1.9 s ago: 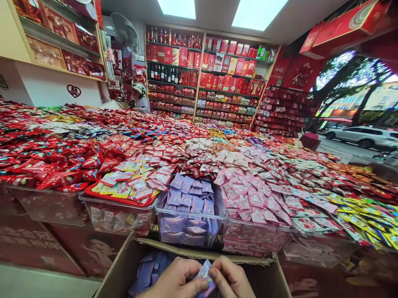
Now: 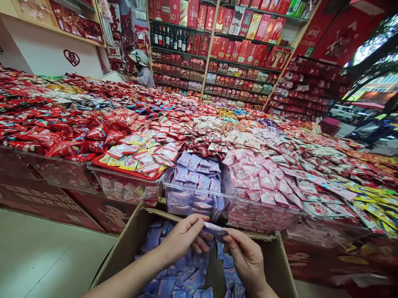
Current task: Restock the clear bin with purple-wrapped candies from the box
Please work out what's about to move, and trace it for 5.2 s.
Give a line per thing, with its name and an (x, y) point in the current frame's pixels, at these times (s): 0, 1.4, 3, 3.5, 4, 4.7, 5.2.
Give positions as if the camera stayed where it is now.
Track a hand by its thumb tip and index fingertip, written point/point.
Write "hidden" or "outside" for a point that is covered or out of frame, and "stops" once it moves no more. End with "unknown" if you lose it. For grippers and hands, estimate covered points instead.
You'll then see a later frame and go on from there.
purple-wrapped candy: (215, 230) (210, 228) (197, 172) hidden hidden hidden hidden
purple-wrapped candy: hidden hidden hidden hidden (194, 263) (210, 237) (207, 234)
left hand: (205, 220)/(210, 222) (195, 215)/(205, 220) (205, 255)/(211, 255) (188, 273)/(188, 261) (195, 273)/(194, 262) (209, 239)/(209, 225) (203, 229)/(203, 211)
right hand: (226, 241)/(221, 234) (225, 228)/(220, 224) (199, 175)/(200, 176) unknown

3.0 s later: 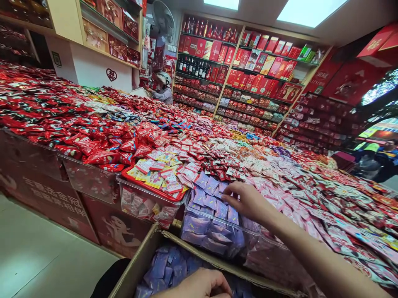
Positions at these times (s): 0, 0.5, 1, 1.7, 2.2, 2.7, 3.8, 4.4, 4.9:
purple-wrapped candy: hidden hidden outside (236, 278) (233, 274) (233, 279) (234, 212) hidden hidden
left hand: outside outside outside (238, 283)/(233, 262) (230, 267)/(227, 244) (236, 283)/(230, 268) (227, 271)/(230, 273) (227, 278)/(230, 281) (227, 282)/(231, 285)

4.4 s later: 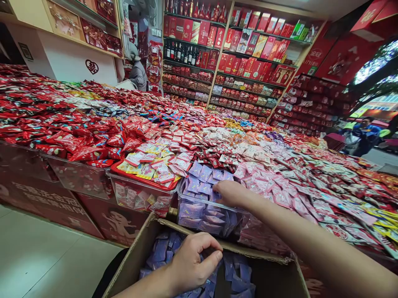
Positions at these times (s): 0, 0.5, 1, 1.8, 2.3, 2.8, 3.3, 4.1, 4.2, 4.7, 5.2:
purple-wrapped candy: hidden hidden hidden hidden hidden (215, 271) (228, 259) (236, 255) (233, 257) (226, 252) (255, 236)
purple-wrapped candy: hidden hidden hidden hidden hidden hidden hidden (212, 261) (211, 257) (211, 248) (213, 246)
left hand: (218, 254)/(222, 256) (219, 258)/(222, 260) (220, 261)/(224, 263) (219, 265)/(222, 265) (217, 264)/(222, 264) (224, 292)/(231, 260) (232, 256)/(222, 246) (224, 239)/(222, 235) (228, 245)/(221, 234) (228, 257)/(223, 230) (213, 236)/(220, 231)

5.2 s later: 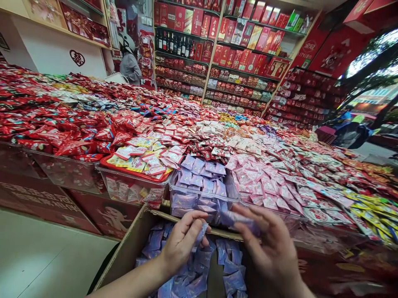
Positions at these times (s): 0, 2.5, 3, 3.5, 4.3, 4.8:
purple-wrapped candy: (238, 220) (208, 186) stops
purple-wrapped candy: (201, 233) hidden hidden (196, 240) (213, 236) (206, 229)
left hand: (201, 223)/(208, 218) (209, 244)/(213, 240) (208, 244)/(212, 239) (184, 212)/(205, 218) (208, 225)/(216, 231) (207, 221)/(207, 206)

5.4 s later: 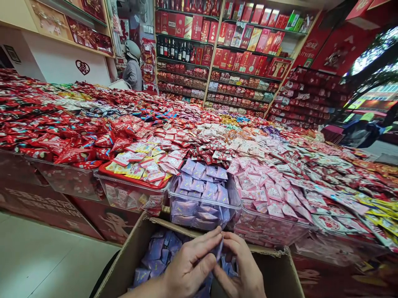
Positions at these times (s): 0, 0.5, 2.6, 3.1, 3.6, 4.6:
purple-wrapped candy: (220, 248) (223, 194) stops
left hand: (214, 258)/(224, 236) (209, 254)/(217, 249) (206, 255)/(215, 256) (206, 260)/(216, 258) (207, 263)/(217, 252) (213, 237)/(210, 230)
right hand: (220, 259)/(222, 241) (231, 197)/(229, 198) unknown

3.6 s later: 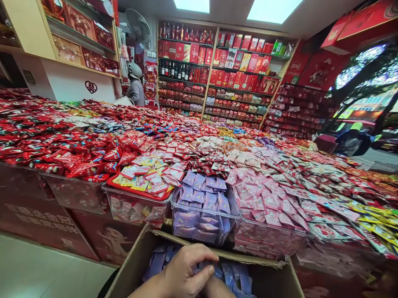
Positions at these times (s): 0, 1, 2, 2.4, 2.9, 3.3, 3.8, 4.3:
purple-wrapped candy: hidden (224, 252) (221, 264) (231, 249) (209, 254) (208, 248) (210, 196) (209, 199)
purple-wrapped candy: hidden (201, 243) (198, 248) (197, 245) (194, 248) (192, 238) (194, 244) (193, 245)
left hand: (210, 273)/(220, 262) (216, 246)/(213, 241) (216, 255)/(211, 246) (210, 246)/(209, 243) (194, 238)/(211, 237) (202, 234)/(207, 231) (196, 227)/(205, 227) (192, 224)/(206, 228)

